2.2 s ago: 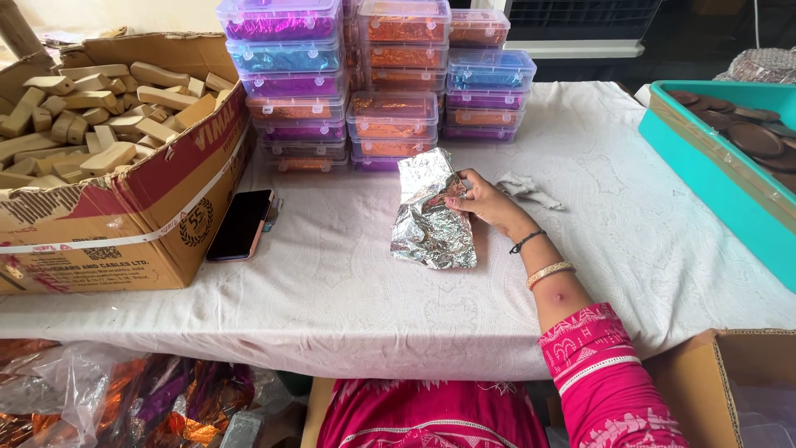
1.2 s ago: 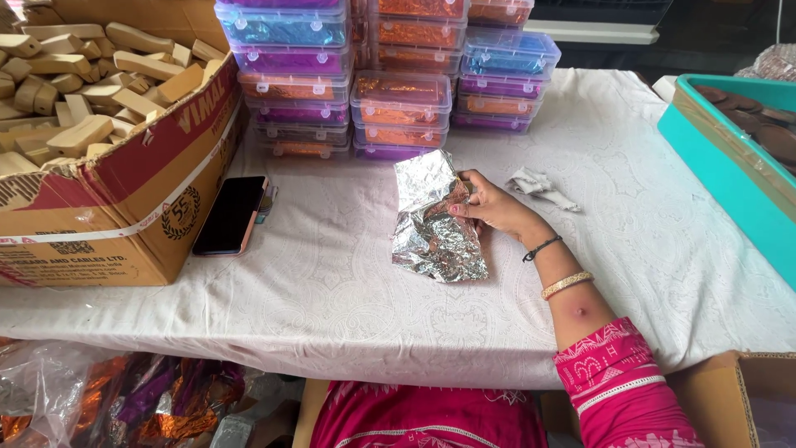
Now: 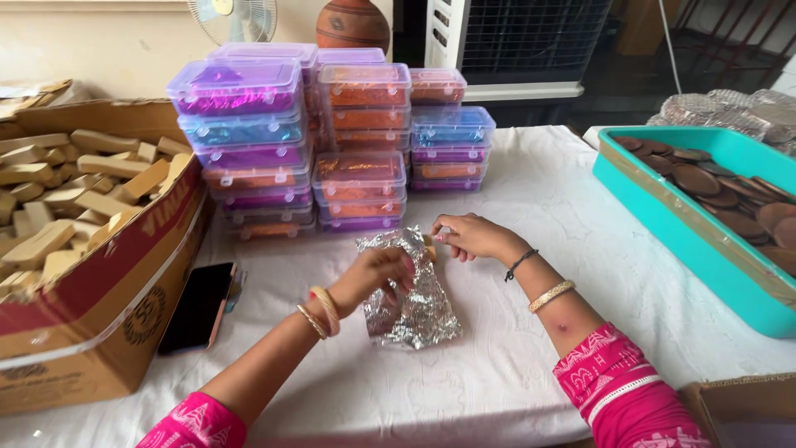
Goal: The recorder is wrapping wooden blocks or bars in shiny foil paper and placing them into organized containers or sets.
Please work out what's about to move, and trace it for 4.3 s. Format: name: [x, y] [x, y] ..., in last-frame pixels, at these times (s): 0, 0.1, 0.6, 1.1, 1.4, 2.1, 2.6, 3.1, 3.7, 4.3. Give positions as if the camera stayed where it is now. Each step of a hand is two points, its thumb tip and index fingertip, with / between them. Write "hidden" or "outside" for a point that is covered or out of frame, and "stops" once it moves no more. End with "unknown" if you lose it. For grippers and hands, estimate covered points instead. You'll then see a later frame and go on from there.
silver and orange foil sheet: [410, 294] [409, 290] [407, 273] [411, 285] [405, 264] [404, 291] stops
pale wooden block: [430, 251] [430, 251] [426, 236] [450, 235] [457, 217] [406, 265] stops
left hand: [403, 263]/[408, 272] [412, 286]/[413, 285] [419, 310]/[419, 288] [402, 292]/[400, 270] [402, 295]/[395, 267] [388, 287]/[382, 235] [385, 293]/[384, 260] [383, 295]/[384, 260] [376, 242]/[363, 225] [382, 252]/[374, 237]
right hand: [436, 242]/[433, 238] [436, 238]/[431, 233] [423, 256]/[414, 221] [444, 254]/[440, 224] [464, 233]/[464, 208] [416, 281]/[407, 256] [416, 289]/[404, 254] [417, 293]/[414, 258] [418, 291]/[413, 257] [420, 290]/[420, 259]

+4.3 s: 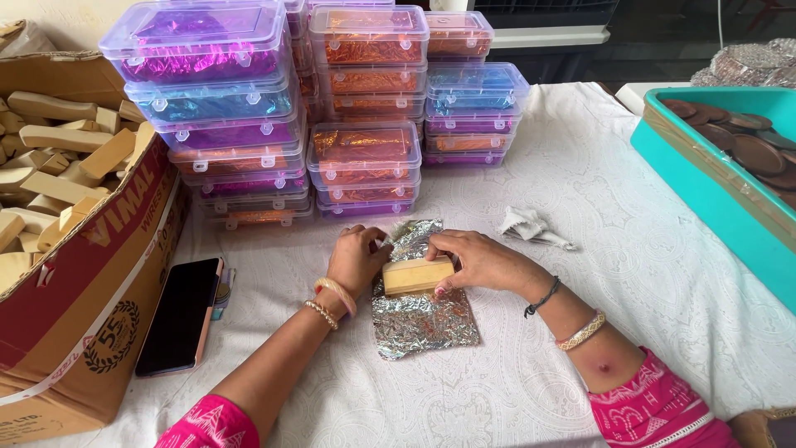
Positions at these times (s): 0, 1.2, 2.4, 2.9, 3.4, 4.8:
left hand: [392, 250]/[382, 232] [399, 290]/[400, 268] [391, 291]/[399, 279] [382, 298]/[390, 290] [412, 288]/[406, 254] [401, 285]/[403, 249]
right hand: [437, 300]/[436, 264] [439, 249]/[444, 221] [447, 293]/[448, 281] [446, 291]/[446, 278] [445, 291]/[440, 276] [431, 283]/[422, 251]

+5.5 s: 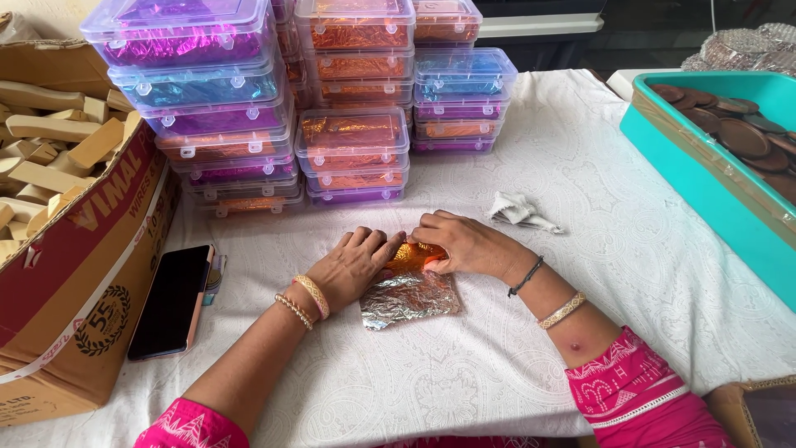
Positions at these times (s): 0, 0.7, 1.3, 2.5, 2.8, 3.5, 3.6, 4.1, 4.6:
silver and orange foil sheet: [409, 280] [410, 278] [408, 278] [413, 272] [414, 268] [417, 260] [416, 259] [408, 258] [400, 258]
left hand: [388, 270]/[400, 232] [391, 277]/[402, 235] [384, 282]/[408, 248] [398, 330]/[411, 294] [404, 309]/[410, 293] [399, 258]/[393, 249] [397, 257]/[393, 247] [393, 248]/[392, 238] [382, 228]/[375, 220]
right hand: [427, 276]/[415, 243] [426, 280]/[415, 244] [429, 283]/[417, 245] [421, 273]/[414, 245] [422, 275]/[417, 247] [429, 256]/[420, 250] [431, 235]/[420, 247] [419, 261]/[428, 248] [419, 258]/[423, 246]

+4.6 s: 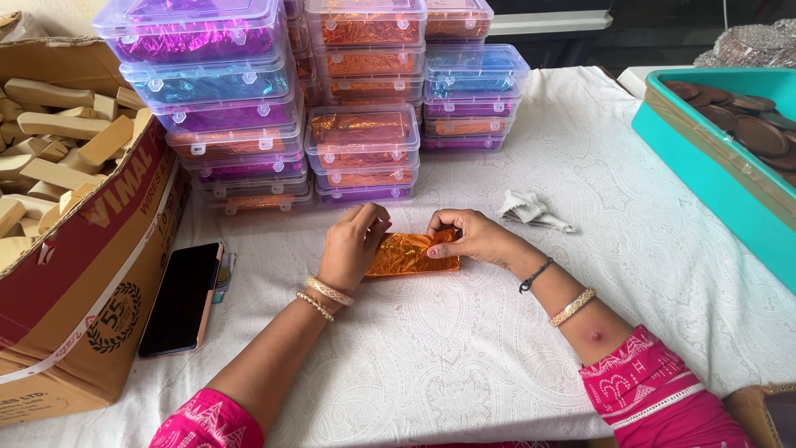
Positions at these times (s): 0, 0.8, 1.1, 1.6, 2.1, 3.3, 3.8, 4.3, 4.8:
silver and orange foil sheet: [409, 255] [412, 262] [413, 269] [415, 281] [413, 289] [448, 215] [453, 209] [442, 214] [442, 214]
left hand: [391, 225]/[385, 218] [400, 253]/[392, 250] [400, 266]/[396, 245] [398, 290]/[406, 271] [390, 304]/[405, 281] [416, 237]/[438, 221] [424, 245]/[432, 235] [97, 114]/[91, 107] [114, 234]/[113, 236]
right hand: [428, 256]/[432, 244] [430, 251]/[432, 239] [432, 261]/[422, 245] [440, 286]/[432, 271] [445, 292]/[432, 278] [463, 231]/[453, 206] [485, 214]/[491, 198] [499, 225]/[505, 219] [498, 224]/[505, 222]

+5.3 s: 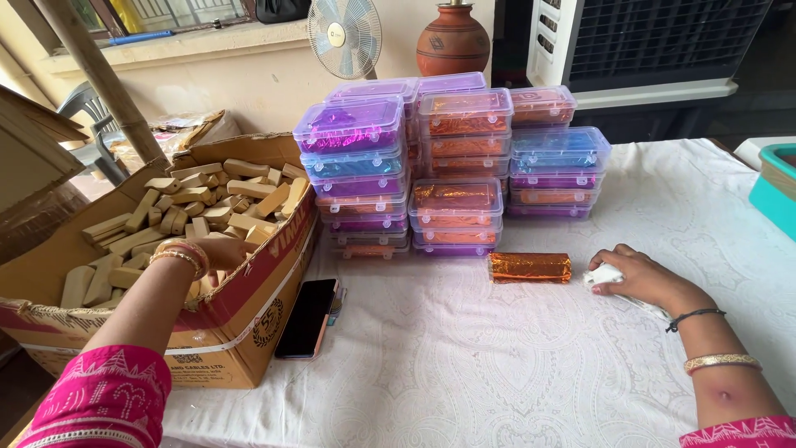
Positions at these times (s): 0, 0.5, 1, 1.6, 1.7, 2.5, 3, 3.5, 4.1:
small white cloth: [608, 279] [629, 265] [554, 234] [521, 272] [526, 268] [499, 266] [514, 265] [580, 242] [582, 258]
pale wooden block: hidden [220, 159] [476, 277] [509, 292] [517, 294] [509, 301] [517, 294] [526, 316] [523, 308]
left hand: [254, 266]/[266, 254] [188, 157]/[197, 152] [457, 258]/[460, 246] [490, 287]/[484, 269] [503, 301]/[496, 276] [490, 282]/[507, 291] [491, 276]/[500, 290] [516, 326]/[511, 310] [282, 134]/[284, 136]
right hand: [590, 290]/[591, 271] [611, 262]/[619, 249] [551, 233]/[546, 218] [505, 288]/[516, 294] [512, 282]/[519, 284] [499, 284]/[516, 278] [525, 267]/[540, 277] [604, 221]/[593, 239] [604, 232]/[602, 263]

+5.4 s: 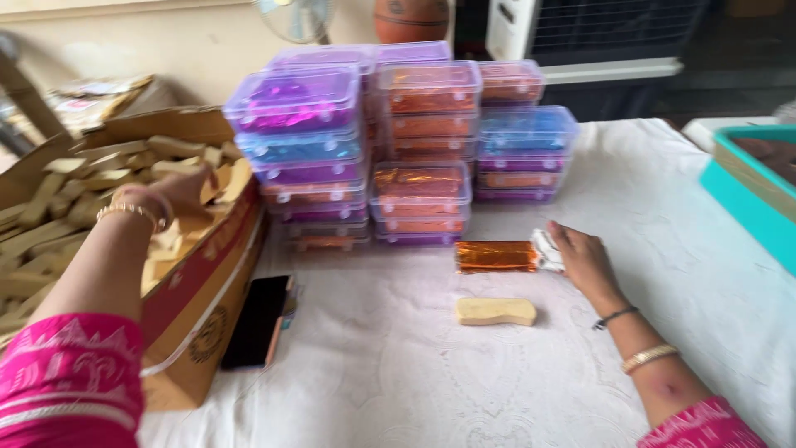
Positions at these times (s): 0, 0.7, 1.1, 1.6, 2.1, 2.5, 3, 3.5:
small white cloth: [546, 250] [555, 226] [480, 240] [496, 246] [498, 246] [496, 244] [526, 230] [521, 237]
pale wooden block: hidden hidden [478, 261] [479, 251] [480, 253] [487, 261] [499, 256] [499, 270]
right hand: [550, 225]/[547, 246] [573, 200]/[560, 219] [487, 245]/[487, 218] [473, 259]/[497, 248] [483, 251]/[503, 242] [485, 240]/[494, 227] [512, 228]/[525, 232] [508, 229]/[525, 240]

